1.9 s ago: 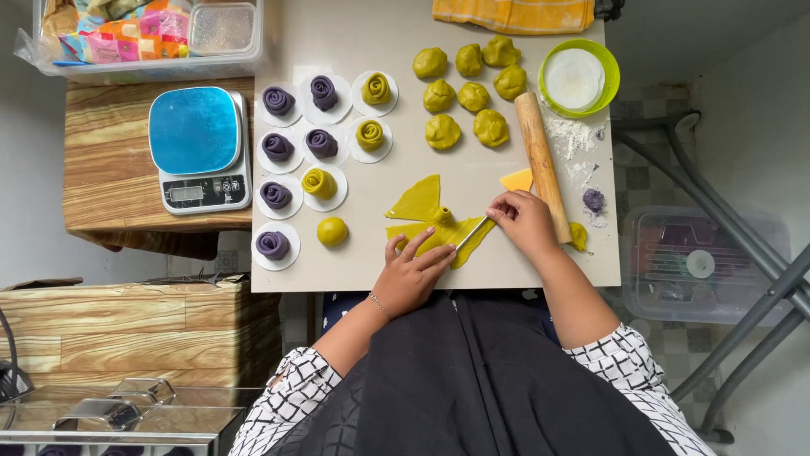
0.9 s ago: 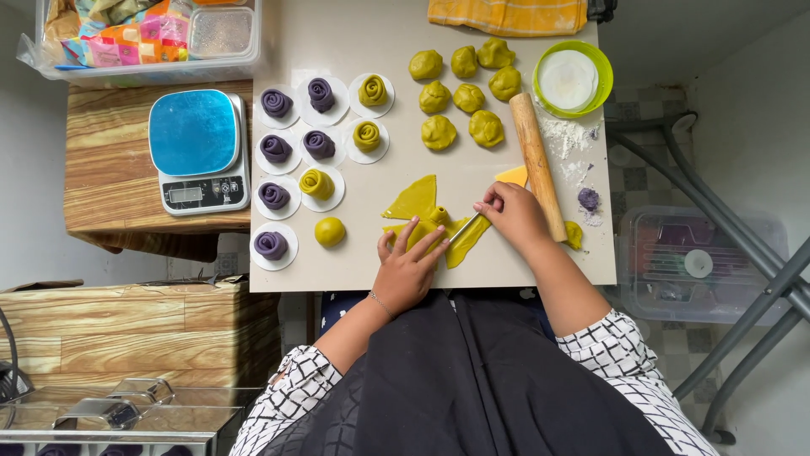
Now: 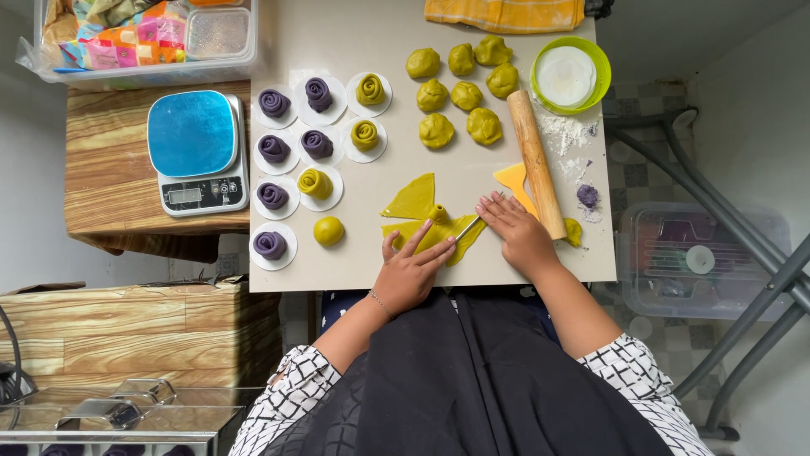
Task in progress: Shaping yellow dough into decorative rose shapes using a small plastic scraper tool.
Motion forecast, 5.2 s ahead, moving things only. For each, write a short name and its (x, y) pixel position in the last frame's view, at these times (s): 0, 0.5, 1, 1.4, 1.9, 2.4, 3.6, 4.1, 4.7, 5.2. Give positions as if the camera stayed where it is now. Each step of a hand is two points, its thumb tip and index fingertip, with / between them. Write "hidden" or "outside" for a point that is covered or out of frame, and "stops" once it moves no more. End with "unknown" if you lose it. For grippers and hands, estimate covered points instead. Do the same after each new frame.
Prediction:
left hand: (430, 263)/(456, 248) (436, 255)/(455, 242) (439, 262)/(457, 248) (435, 260)/(454, 248) (437, 263)/(459, 249) (441, 267)/(461, 252) (442, 271)/(463, 256) (442, 270)/(461, 256) (446, 274)/(462, 259) (446, 276)/(462, 258)
right hand: (508, 226)/(475, 209) (511, 229)/(473, 213) (509, 229)/(478, 217) (508, 230)/(478, 218) (512, 235)/(479, 222) (514, 239)/(482, 225) (516, 238)/(484, 228) (516, 238)/(485, 229) (515, 234)/(490, 225) (502, 212)/(494, 218)

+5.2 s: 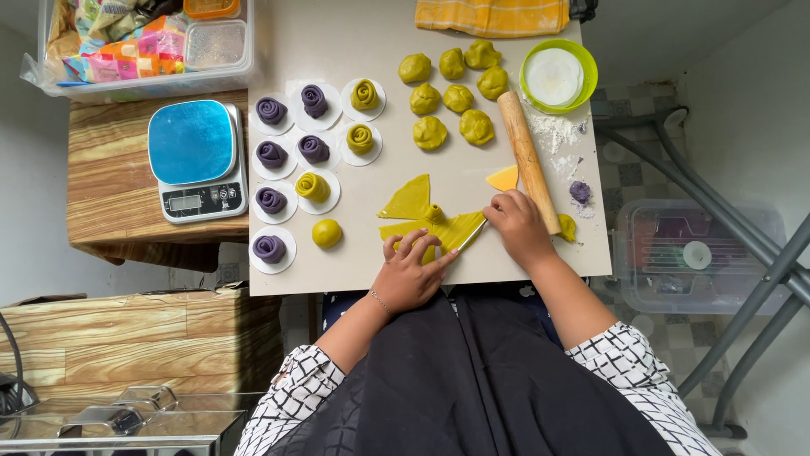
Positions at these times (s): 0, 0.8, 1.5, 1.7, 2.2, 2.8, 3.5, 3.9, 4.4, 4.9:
thin metal rod: (476, 232) (453, 215) (460, 224) (465, 225) (469, 230) (474, 232) (477, 233) (478, 233) (454, 222) (447, 221)
left hand: (442, 273)/(457, 254) (420, 252)/(436, 236) (432, 264)/(454, 248) (434, 268)/(457, 252) (442, 268)/(463, 246) (446, 273)/(464, 254) (438, 272)/(461, 260) (438, 275)/(461, 264) (418, 257)/(435, 241) (423, 260)/(437, 236)
right hand: (495, 208)/(488, 215) (473, 202)/(460, 206) (496, 226)/(461, 216) (503, 234)/(465, 222) (503, 242)/(470, 225) (508, 250)/(471, 233) (507, 249)/(474, 235) (505, 224)/(485, 214) (482, 199)/(477, 204) (481, 215)/(453, 207)

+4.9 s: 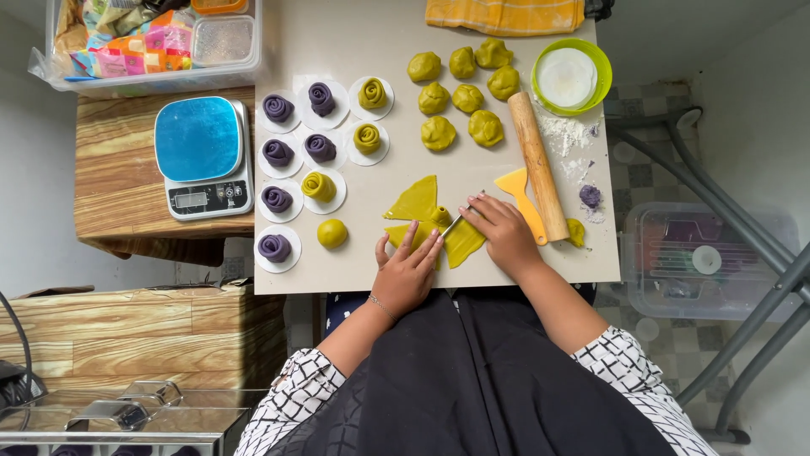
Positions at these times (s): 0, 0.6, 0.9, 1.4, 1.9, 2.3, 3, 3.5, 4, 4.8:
thin metal rod: (454, 224) (459, 226) (461, 228) (464, 229) (468, 230) (473, 234) (476, 237) (477, 238) (480, 240) (453, 215)
left hand: (429, 263)/(444, 240) (434, 272)/(452, 249) (440, 270)/(452, 245) (439, 274)/(458, 249) (443, 274)/(462, 252) (442, 274)/(464, 252) (448, 277)/(468, 258) (447, 278)/(469, 260) (447, 279)/(470, 263) (415, 257)/(426, 233)
right hand: (490, 219)/(461, 210) (493, 232)/(459, 220) (492, 238)/(454, 228) (484, 242)/(451, 234) (489, 249)/(454, 237) (498, 253)/(462, 241) (504, 253)/(467, 241) (510, 253)/(473, 240) (509, 253)/(478, 241) (489, 189)/(485, 198)

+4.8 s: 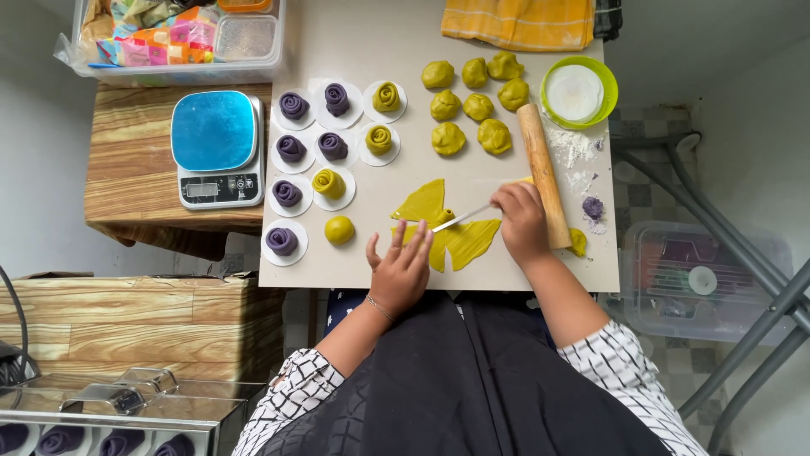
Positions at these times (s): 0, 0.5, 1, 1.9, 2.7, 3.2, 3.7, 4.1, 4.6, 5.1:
thin metal rod: (461, 218) (437, 213) (435, 213) (434, 212) (422, 216) (419, 214) (418, 212) (416, 211) stops
left hand: (422, 257)/(434, 233) (426, 250)/(429, 225) (432, 250)/(435, 229) (439, 253)/(438, 228) (448, 248)/(428, 216) (449, 241)/(420, 208) (448, 242)/(430, 216) (457, 237)/(427, 206) (456, 233)/(426, 203) (463, 233)/(429, 200)
right hand: (497, 194)/(493, 203) (459, 191)/(458, 197) (462, 192)/(455, 198) (460, 197)/(452, 201) (471, 195)/(444, 193) (472, 196)/(444, 194) (475, 198)/(445, 193) (471, 197)/(441, 188) stops

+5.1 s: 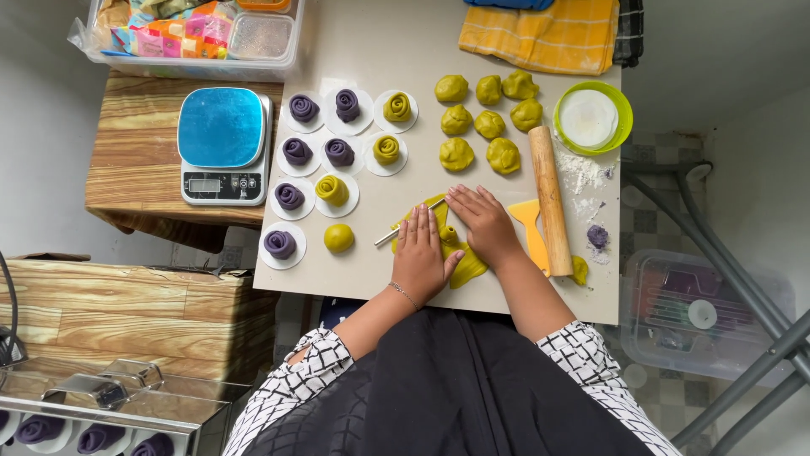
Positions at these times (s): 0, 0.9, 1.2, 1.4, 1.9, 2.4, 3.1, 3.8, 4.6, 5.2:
thin metal rod: (415, 219) (414, 217) (412, 213) (413, 216) (411, 211) (410, 211) (407, 208) (408, 208) (422, 237) (417, 233)
left hand: (464, 252)/(432, 215) (460, 246)/(433, 214) (459, 241)/(430, 208) (458, 247)/(432, 215) (458, 237)/(426, 203) (453, 238)/(425, 205) (450, 233)/(419, 198) (447, 234)/(420, 201) (444, 273)/(431, 240) (456, 273)/(429, 231)
right hand: (475, 215)/(445, 198) (471, 212)/(441, 196) (469, 211)/(439, 193) (471, 215)/(443, 197) (466, 211)/(436, 190) (470, 212)/(438, 192) (465, 211)/(435, 188) (470, 207)/(450, 192) (467, 209)/(458, 215) (466, 215)/(451, 213)

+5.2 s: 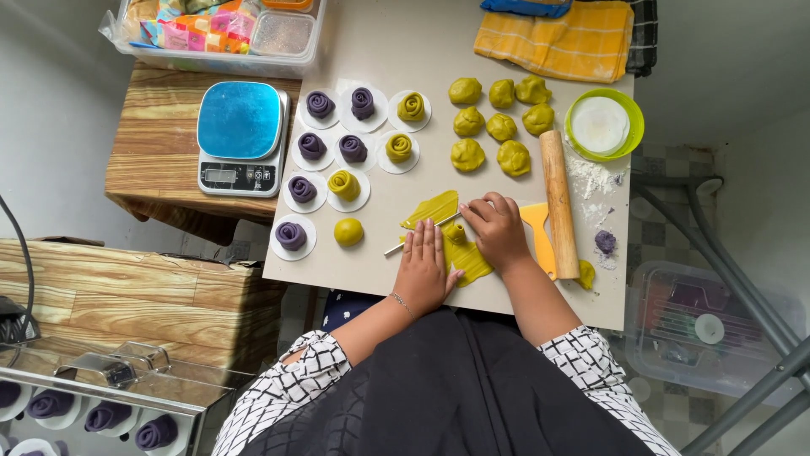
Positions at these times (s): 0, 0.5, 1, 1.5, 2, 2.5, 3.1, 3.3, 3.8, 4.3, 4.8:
thin metal rod: (427, 231) (426, 232) (422, 225) (421, 224) (418, 219) (420, 223) (419, 222) (417, 221) (416, 213) (416, 217) (413, 202)
left hand: (464, 271)/(438, 229) (461, 275)/(440, 237) (460, 262)/(431, 224) (462, 258)/(436, 224) (461, 249)/(431, 215) (464, 258)/(433, 225) (461, 257)/(431, 224) (461, 253)/(431, 221) (456, 235)/(424, 204) (444, 251)/(424, 217) (438, 220)/(413, 188)
right hand: (476, 215)/(461, 212) (475, 219)/(459, 217) (471, 220)/(452, 209) (476, 218)/(456, 212) (472, 217)/(450, 206) (474, 218)/(452, 208) (475, 219)/(451, 208) (473, 219)/(450, 208) (483, 218)/(454, 194) (477, 217)/(453, 202) (491, 211)/(468, 186)

